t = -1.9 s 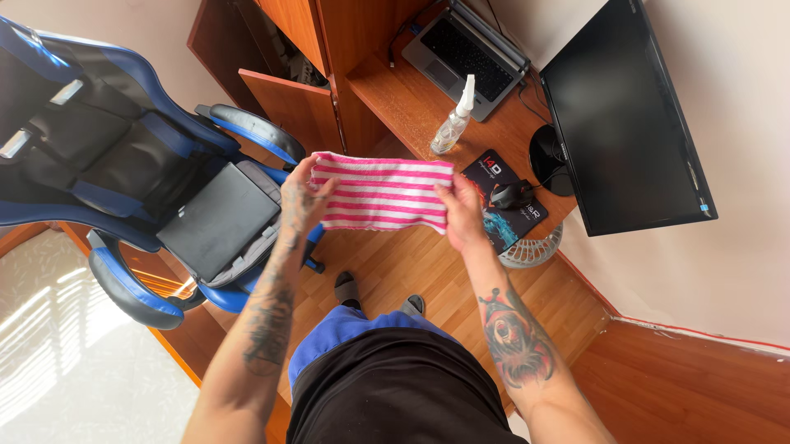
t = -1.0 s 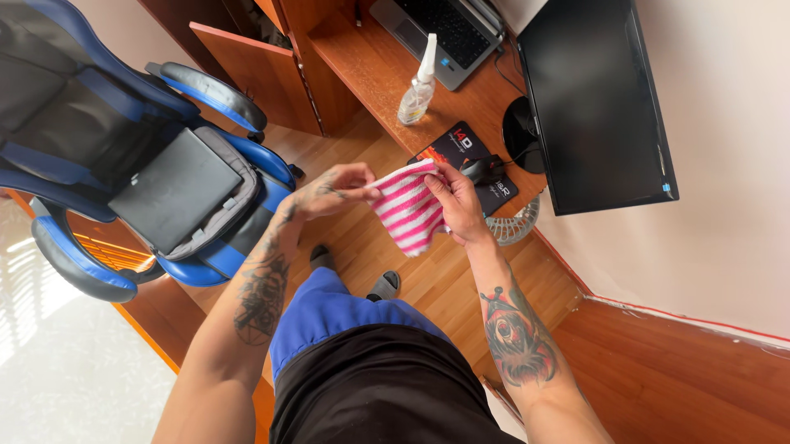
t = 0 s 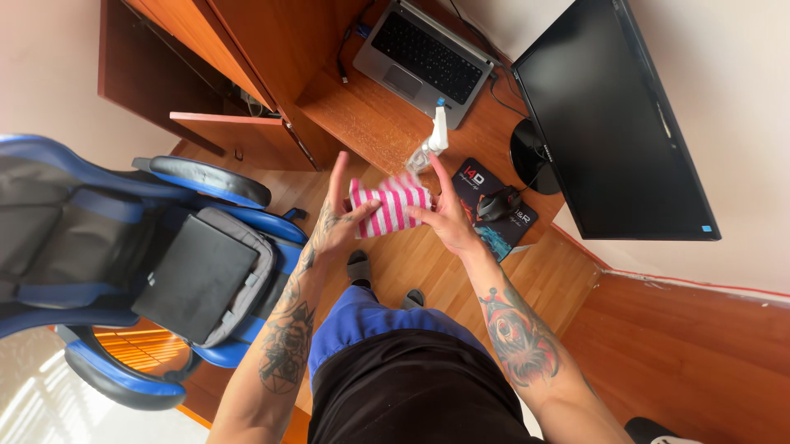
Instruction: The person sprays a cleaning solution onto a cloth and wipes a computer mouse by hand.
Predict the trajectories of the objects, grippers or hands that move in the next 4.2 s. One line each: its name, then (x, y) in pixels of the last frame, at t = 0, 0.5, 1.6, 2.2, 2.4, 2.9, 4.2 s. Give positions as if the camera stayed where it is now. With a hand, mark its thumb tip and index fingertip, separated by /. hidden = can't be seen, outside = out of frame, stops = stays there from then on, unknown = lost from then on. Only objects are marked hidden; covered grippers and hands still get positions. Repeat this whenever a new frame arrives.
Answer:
pink and white striped cloth: (390, 206) (383, 191) (367, 182) (394, 163) (399, 166) (409, 171) (391, 170)
clear spray bottle: (430, 143) (430, 143) (446, 149) (442, 219) (450, 221) (459, 215) (449, 225)
left hand: (376, 202)/(353, 159) (360, 182)/(358, 171) (367, 168)/(378, 167) (377, 147)/(392, 144) (380, 151)/(395, 146) (389, 158)/(405, 148) (369, 156)/(385, 148)
right hand: (409, 211)/(430, 157) (397, 201)/(408, 184) (445, 136)/(450, 128) (439, 169)/(419, 180) (469, 162)/(426, 185) (464, 157)/(436, 189) (439, 166)/(424, 198)

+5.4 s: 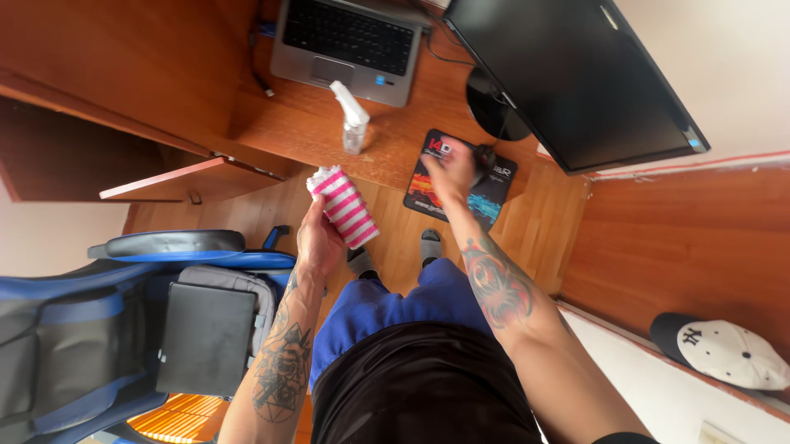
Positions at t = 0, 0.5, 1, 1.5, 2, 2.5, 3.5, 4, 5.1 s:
pink and white striped cloth: (343, 207) (417, 219) (494, 199) (563, 168) (550, 165) (561, 152) (562, 159) (565, 168) (559, 144)
black computer mouse: (479, 163) (490, 163) (551, 185) (562, 163) (573, 150) (586, 143) (584, 144) (583, 141) (565, 177)
left hand: (318, 196)/(338, 186) (396, 205)/(412, 198) (482, 187)/(489, 183) (557, 199)/(582, 177) (547, 200)/(572, 176) (571, 181)/(581, 157) (573, 177)/(579, 150) (562, 193)/(586, 169) (548, 160)/(560, 133)
right hand: (423, 156)/(450, 137) (471, 169)/(505, 157) (533, 187)/(529, 170) (547, 179)/(537, 160) (601, 154)/(556, 137) (620, 142)/(559, 126) (616, 143)/(561, 126) (625, 138)/(566, 125) (563, 150)/(542, 163)

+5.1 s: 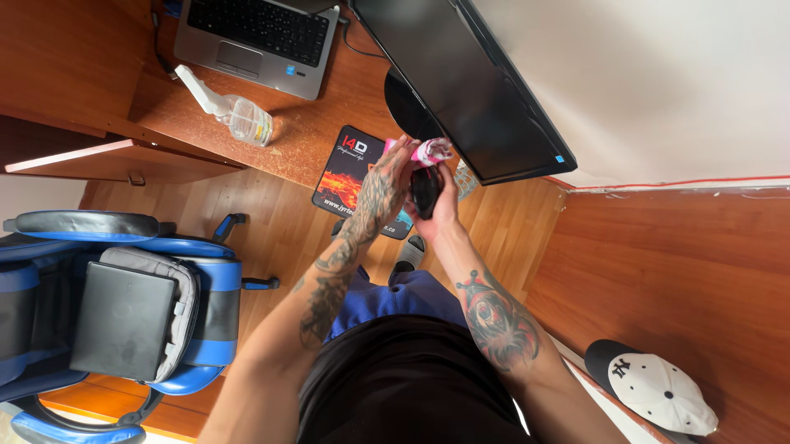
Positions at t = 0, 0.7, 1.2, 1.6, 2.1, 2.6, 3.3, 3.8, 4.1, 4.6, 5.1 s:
pink and white striped cloth: (418, 153) (440, 208) (435, 174) (425, 154) (421, 167) (434, 195) (426, 173) (430, 176) (412, 170) (429, 181) (362, 168)
black computer mouse: (426, 189) (435, 198) (442, 206) (425, 191) (431, 197) (430, 179) (427, 211) (436, 191) (423, 208) (434, 172) (429, 187)
left hand: (409, 169)/(417, 141) (427, 220)/(452, 214) (434, 204)/(446, 182) (417, 169)/(419, 156) (423, 193)/(429, 165) (431, 215)/(445, 193) (421, 195)/(436, 173) (422, 206)/(443, 188) (413, 199)/(428, 176) (424, 209)/(442, 190) (352, 164)/(359, 161)
right hand: (443, 159)/(421, 170) (468, 154)/(428, 169) (452, 162)/(426, 165) (446, 163)/(423, 161) (454, 168)/(415, 166) (456, 167)/(419, 166) (440, 169)/(411, 168) (444, 158)/(415, 158) (437, 164)/(404, 162) (444, 167)/(433, 152) (454, 166)/(419, 166)

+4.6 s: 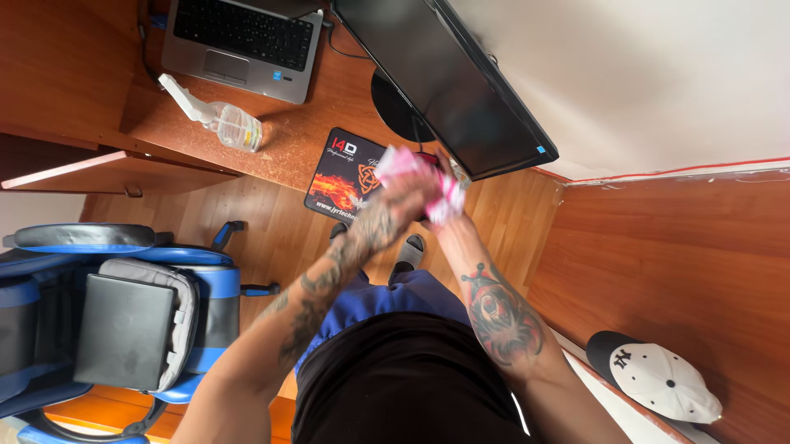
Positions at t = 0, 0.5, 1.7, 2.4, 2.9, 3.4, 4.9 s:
pink and white striped cloth: (420, 181) (354, 171) (419, 192) (420, 182) (408, 170) (410, 170) (367, 193)
black computer mouse: (426, 173) (421, 187) (427, 179) (421, 194) (417, 206) (419, 205) (409, 190)
left hand: (416, 209)/(433, 190) (343, 167)/(351, 165) (421, 222)/(436, 201) (424, 207)/(431, 178) (411, 188)/(414, 165) (414, 186)/(418, 164) (356, 184)/(357, 178)
right hand: (435, 167)/(425, 153) (444, 166)/(410, 167) (454, 173)/(408, 174) (464, 181)/(413, 175) (463, 178)/(406, 173) (463, 175)/(406, 172) (432, 171)/(407, 164)

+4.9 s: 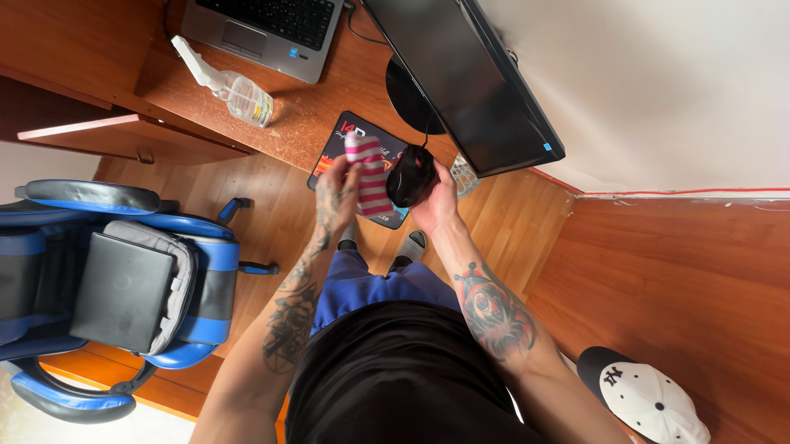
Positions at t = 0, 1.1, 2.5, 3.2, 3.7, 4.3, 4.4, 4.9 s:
pink and white striped cloth: (368, 174) (418, 162) (441, 164) (438, 202) (455, 165) (428, 179) (429, 188) (410, 183)
black computer mouse: (411, 175) (429, 189) hidden (441, 173) (442, 171) (442, 168) (442, 167) (428, 174)
left hand: (358, 164)/(360, 158) (422, 183)/(419, 169) (440, 179)/(446, 154) (429, 224)/(456, 200) (441, 190)/(459, 165) (428, 201)/(448, 179) (418, 208)/(442, 188) (405, 205)/(415, 181)
right hand: (436, 157)/(412, 148) (462, 160)/(417, 159) (481, 168)/(431, 159) (505, 170)/(446, 155) (495, 172)/(446, 152) (473, 169)/(425, 157) (462, 166)/(428, 158) (446, 165)/(426, 157)

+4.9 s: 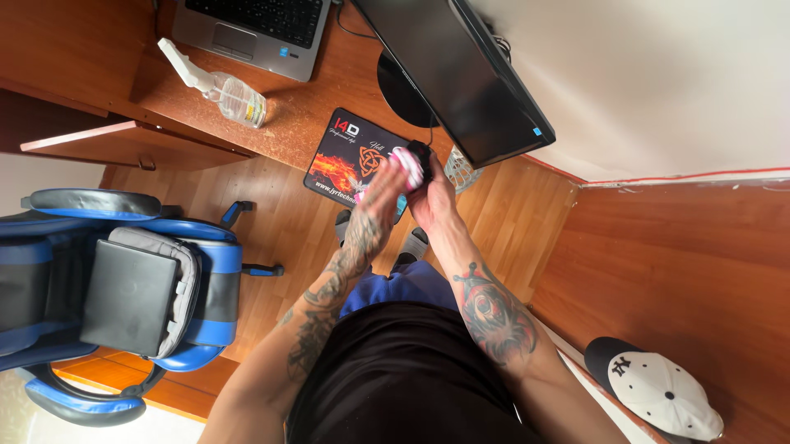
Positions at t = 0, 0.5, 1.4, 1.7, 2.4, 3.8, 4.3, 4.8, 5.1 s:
pink and white striped cloth: (397, 173) (354, 185) (413, 179) (411, 166) (422, 181) (426, 177) (379, 179) (421, 158) (413, 184)
left hand: (393, 196)/(402, 171) (348, 170)/(356, 165) (402, 206)/(412, 168) (400, 191)/(413, 164) (412, 206)/(424, 179) (418, 195)/(434, 174) (377, 182)/(383, 173) (417, 173)/(417, 142) (396, 210)/(414, 181)
right hand: (437, 154)/(416, 147) (445, 151)/(414, 148) (447, 156)/(413, 154) (442, 150)/(416, 144) (467, 159)/(424, 149) (468, 161)/(419, 157) (481, 149)/(431, 144) (462, 151)/(419, 141) (453, 152)/(414, 154)

